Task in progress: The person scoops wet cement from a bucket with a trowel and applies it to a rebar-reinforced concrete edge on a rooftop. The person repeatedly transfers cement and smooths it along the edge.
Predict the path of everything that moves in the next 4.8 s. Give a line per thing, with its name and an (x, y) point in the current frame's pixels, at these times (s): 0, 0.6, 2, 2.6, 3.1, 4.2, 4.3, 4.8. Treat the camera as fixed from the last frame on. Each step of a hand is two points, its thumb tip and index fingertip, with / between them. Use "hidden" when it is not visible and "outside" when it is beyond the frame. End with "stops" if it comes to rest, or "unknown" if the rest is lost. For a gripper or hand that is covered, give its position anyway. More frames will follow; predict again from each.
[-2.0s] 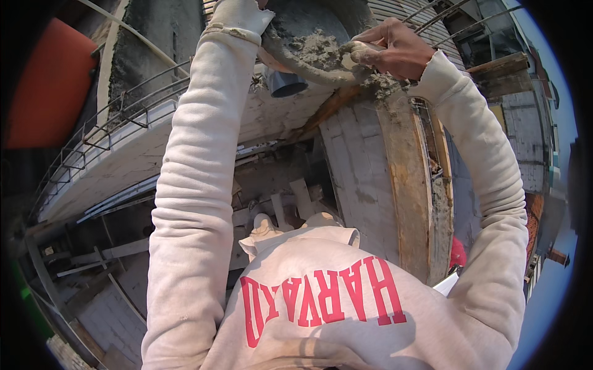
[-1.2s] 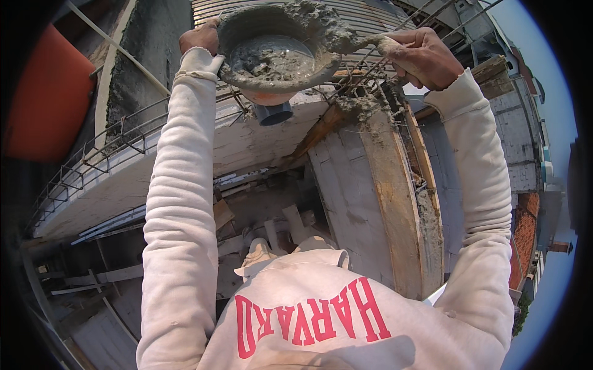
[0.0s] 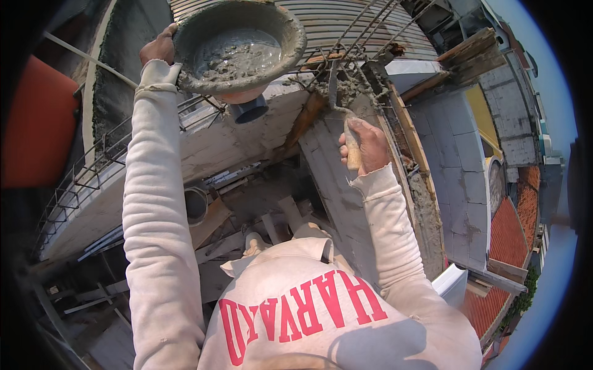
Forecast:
cement-coated bucket with wire handle: (238, 52) (225, 54) (231, 97) (252, 205) (258, 197) (271, 195) (274, 194) (295, 193)
wooden-handled steel trowel: (341, 111) (335, 102) (353, 196) (265, 188) (283, 207) (406, 77) (380, 114) (305, 196)
left hand: (173, 26)/(162, 44) (163, 30)/(151, 49) (180, 111)/(174, 107) (230, 219)/(229, 212) (238, 219)/(235, 208) (247, 213)/(246, 212) (251, 211)/(251, 209) (275, 205)/(274, 204)
right hand: (354, 119)/(347, 121) (337, 101)/(328, 103) (362, 214)/(355, 208) (288, 194)/(278, 180) (312, 213)/(304, 199) (416, 104)/(418, 92) (407, 140)/(404, 124) (322, 206)/(318, 193)

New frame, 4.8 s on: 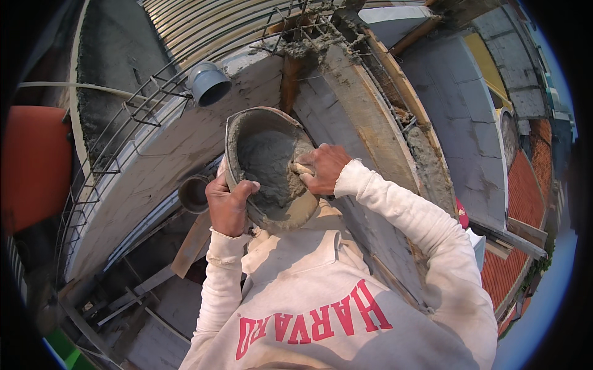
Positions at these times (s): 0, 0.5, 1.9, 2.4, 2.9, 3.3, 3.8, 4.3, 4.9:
cement-coated bucket with wire handle: (271, 167) (263, 172) (244, 206) (240, 221) (236, 228) (235, 221) (226, 196) (223, 214) (228, 217)
wooden-handled steel trowel: (291, 167) (285, 183) (276, 160) (243, 210) (253, 223) (249, 219) (259, 190) (375, 53) (331, 61)
left hand: (250, 183)/(249, 183) (242, 194)/(243, 190) (233, 226)/(234, 223) (241, 243)/(239, 238) (242, 253)/(240, 249) (234, 246)/(235, 243) (222, 227)/(222, 226) (217, 241)/(217, 241) (224, 243)/(224, 240)
right hand: (310, 176)/(305, 163) (306, 190)/(298, 176) (304, 161)/(296, 150) (256, 202)/(254, 199) (264, 221)/(258, 212) (267, 215)/(261, 203) (288, 195)/(283, 181) (403, 69)/(399, 70) (361, 90)/(360, 70)

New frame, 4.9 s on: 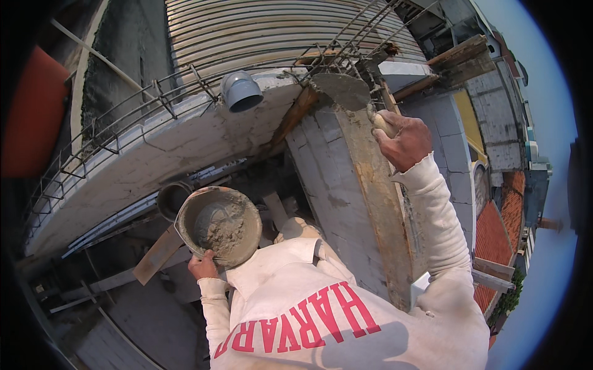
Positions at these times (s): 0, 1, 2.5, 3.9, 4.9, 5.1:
cement-coated bucket with wire handle: (219, 227) (277, 181) (210, 238) (238, 221) (235, 205) (231, 214)
wooden-handled steel trowel: (361, 104) (299, 193) (277, 59) (306, 26) (324, 109) (332, 99)
left hand: (210, 252)/(211, 249) (252, 205)/(254, 205) (202, 265)/(201, 262) (226, 242)/(224, 242) (220, 230)/(219, 226) (217, 238)/(216, 235)
right hand: (380, 132)/(381, 116) (320, 207)/(316, 195) (283, 86)/(292, 80) (297, 44)/(296, 44) (335, 121)/(321, 124) (338, 102)/(326, 104)

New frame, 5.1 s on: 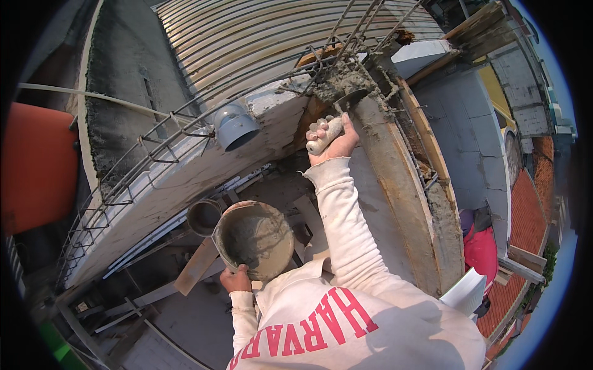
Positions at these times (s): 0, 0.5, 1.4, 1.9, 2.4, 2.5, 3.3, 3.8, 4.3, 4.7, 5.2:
cement-coated bucket with wire handle: (254, 240) (248, 249) (279, 218) (291, 211) (267, 235) (260, 240) (280, 220) (290, 215) (271, 229) (257, 248) (276, 235)
wooden-handled steel trowel: (339, 111) (339, 100) (296, 227) (327, 219) (416, 80) (396, 69) (306, 216) (309, 223) (394, 143) (402, 62) (303, 212)
left hand: (242, 266)/(242, 263) (239, 274)/(239, 273) (263, 246)/(262, 243) (270, 238)/(272, 236) (253, 260)/(252, 257) (249, 265)/(246, 262) (266, 242)/(262, 240) (268, 242)/(269, 241) (256, 253)/(255, 251) (248, 268)/(246, 268) (262, 257)/(259, 256)
right hand: (346, 114)/(333, 119) (347, 96)/(333, 102) (301, 233)/(305, 226) (350, 236)/(356, 234) (425, 97)/(429, 94) (415, 88)/(420, 80) (317, 221)/(316, 208) (327, 231)/(327, 222) (424, 155)/(426, 164) (419, 86)/(425, 74) (323, 224)/(326, 213)

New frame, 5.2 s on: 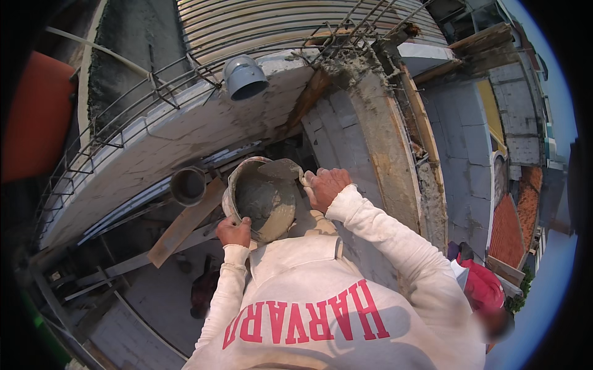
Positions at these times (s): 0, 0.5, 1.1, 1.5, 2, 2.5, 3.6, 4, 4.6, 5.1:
cement-coated bucket with wire handle: (263, 199) (285, 183) (290, 173) (237, 203) (208, 224) (200, 231) (250, 178) (282, 180) (284, 176) (232, 203)
wooden-handled steel trowel: (296, 175) (294, 201) (370, 154) (410, 66) (353, 94) (352, 78) (281, 158) (296, 193) (387, 138) (398, 54)
left hand: (246, 220)/(242, 219) (264, 205)/(264, 204) (264, 199)/(265, 200) (224, 230)/(225, 229) (201, 247)/(202, 248) (194, 261)/(192, 258) (228, 203)/(226, 207) (252, 200)/(254, 200) (257, 203)/(259, 202) (219, 231)/(220, 232)
right hand: (314, 189)/(317, 179) (305, 208)/(307, 204) (394, 171)/(400, 179) (424, 81)/(432, 79) (367, 99)/(356, 108) (358, 80)/(344, 79) (296, 182)/(299, 174) (308, 199)/(308, 188) (413, 153)/(409, 161) (412, 69)/(421, 65)

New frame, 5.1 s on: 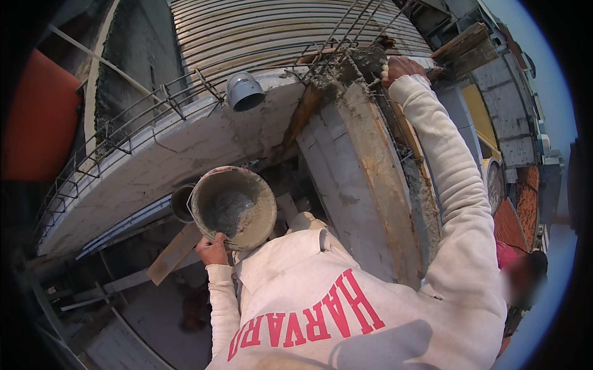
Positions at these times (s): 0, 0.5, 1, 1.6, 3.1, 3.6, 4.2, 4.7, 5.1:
cement-coated bucket with wire handle: (233, 208) (218, 225) (221, 222) (258, 174) (227, 214) (202, 225) (207, 229) (207, 226) (215, 212)
wooden-handled steel trowel: (378, 65) (337, 98) (329, 94) (278, 167) (394, 60) (337, 90) (343, 90) (338, 88) (316, 120)
left hand: (221, 235)/(222, 236) (207, 250)/(209, 251) (210, 247)/(211, 246) (239, 195)/(239, 195) (216, 241)/(217, 242) (195, 254)/(194, 253) (199, 256)/(199, 256) (198, 253)/(198, 252) (205, 238)/(205, 238)
right hand: (390, 76)/(399, 72) (347, 104)/(341, 108) (336, 94)/(328, 97) (295, 180)/(290, 165) (394, 83)/(400, 73) (341, 90)/(336, 91) (345, 88)/(339, 90) (344, 83)/(337, 84) (328, 133)/(319, 132)

